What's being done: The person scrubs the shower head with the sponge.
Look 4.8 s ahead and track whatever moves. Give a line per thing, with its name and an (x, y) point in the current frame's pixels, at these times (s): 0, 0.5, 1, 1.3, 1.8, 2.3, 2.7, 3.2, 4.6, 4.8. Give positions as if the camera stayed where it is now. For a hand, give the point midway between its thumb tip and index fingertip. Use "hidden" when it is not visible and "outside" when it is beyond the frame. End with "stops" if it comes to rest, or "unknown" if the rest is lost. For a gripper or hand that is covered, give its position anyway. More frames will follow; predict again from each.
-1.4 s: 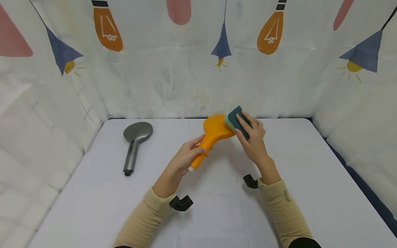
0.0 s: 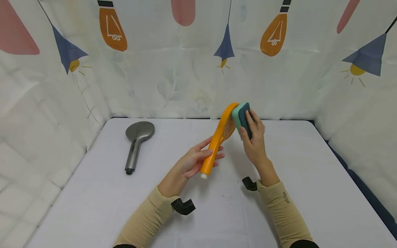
orange shower head: (220, 132) (220, 135) (217, 140) (221, 137) (219, 141) (226, 142) (222, 152) (226, 143) (212, 131) (217, 134)
green sponge: (243, 119) (238, 120) (223, 128) (239, 121) (226, 126) (250, 119) (220, 128) (253, 118) (232, 123) (242, 121)
left hand: (208, 144) (210, 145) (208, 143) (208, 143) (208, 145) (211, 148) (215, 152) (211, 149) (199, 137) (203, 141)
right hand: (238, 120) (231, 124) (217, 135) (231, 126) (218, 132) (240, 122) (215, 135) (243, 121) (223, 131) (233, 125)

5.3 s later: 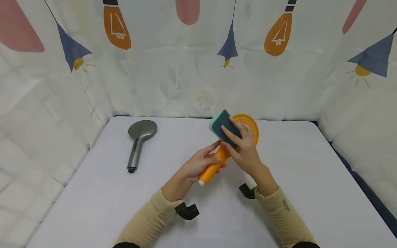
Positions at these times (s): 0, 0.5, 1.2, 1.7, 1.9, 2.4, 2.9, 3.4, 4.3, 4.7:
orange shower head: (222, 150) (218, 133) (224, 145) (226, 146) (223, 148) (229, 142) (228, 144) (217, 128) (215, 142) (223, 116)
green sponge: (225, 127) (235, 123) (230, 124) (232, 125) (224, 129) (252, 119) (245, 119) (246, 120) (224, 128) (216, 132)
left hand: (216, 150) (206, 140) (214, 148) (215, 149) (214, 149) (215, 149) (214, 149) (202, 136) (207, 139) (205, 137)
right hand: (217, 136) (227, 132) (223, 131) (224, 132) (218, 138) (243, 122) (237, 125) (239, 125) (216, 138) (210, 143)

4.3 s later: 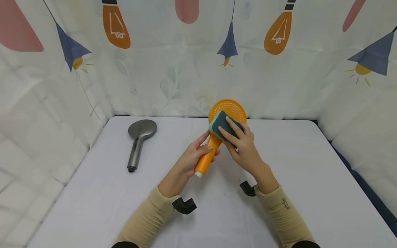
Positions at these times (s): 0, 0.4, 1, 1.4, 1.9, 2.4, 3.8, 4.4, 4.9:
orange shower head: (215, 141) (222, 115) (212, 123) (208, 124) (210, 123) (205, 125) (183, 123) (192, 126) (182, 123)
green sponge: (224, 127) (216, 131) (234, 121) (226, 126) (242, 118) (240, 120) (218, 133) (213, 136) (208, 141)
left hand: (206, 138) (205, 137) (198, 132) (196, 131) (195, 132) (196, 135) (177, 125) (183, 128) (172, 124)
right hand: (215, 138) (210, 142) (225, 132) (219, 138) (232, 128) (231, 130) (214, 140) (208, 143) (203, 151)

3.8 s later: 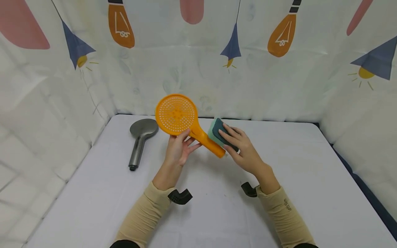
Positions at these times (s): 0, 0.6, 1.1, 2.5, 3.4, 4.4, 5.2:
orange shower head: (185, 123) (195, 126) (184, 123) (193, 124) (192, 127) (191, 123) (174, 117)
green sponge: (220, 133) (215, 136) (211, 141) (214, 136) (211, 139) (218, 135) (218, 138)
left hand: (180, 125) (185, 128) (175, 124) (184, 126) (186, 129) (182, 123) (166, 118)
right hand: (216, 141) (211, 143) (205, 151) (212, 142) (206, 153) (216, 144) (215, 148)

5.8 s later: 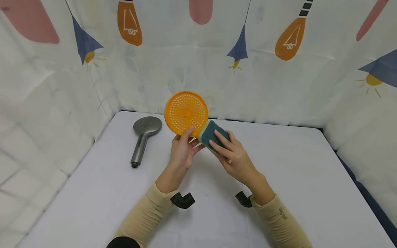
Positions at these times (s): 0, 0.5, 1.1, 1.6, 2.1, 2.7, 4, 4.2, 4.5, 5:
orange shower head: (195, 123) (185, 119) (188, 121) (196, 124) (185, 120) (180, 119) (177, 122) (178, 120) (181, 115) (184, 119)
green sponge: (213, 136) (219, 140) (219, 143) (218, 138) (222, 141) (218, 142) (216, 140) (219, 138) (220, 136) (217, 138)
left hand: (186, 125) (175, 120) (179, 122) (185, 125) (175, 120) (178, 124) (184, 125) stops
right hand: (207, 151) (216, 152) (216, 156) (212, 150) (220, 154) (215, 154) (212, 153) (215, 149) (216, 148) (213, 151)

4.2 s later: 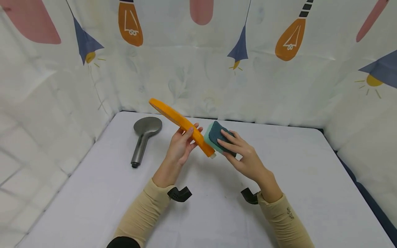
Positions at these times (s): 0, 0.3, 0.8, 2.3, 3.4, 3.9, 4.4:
orange shower head: (178, 120) (181, 115) (184, 120) (181, 117) (188, 122) stops
green sponge: (219, 138) (220, 136) (217, 138) (220, 141) (220, 141) (212, 136) (210, 138)
left hand: (185, 124) (186, 124) (186, 124) (173, 116) (181, 121) (183, 122) (186, 124)
right hand: (215, 150) (217, 148) (213, 151) (217, 154) (217, 154) (210, 152) (207, 153)

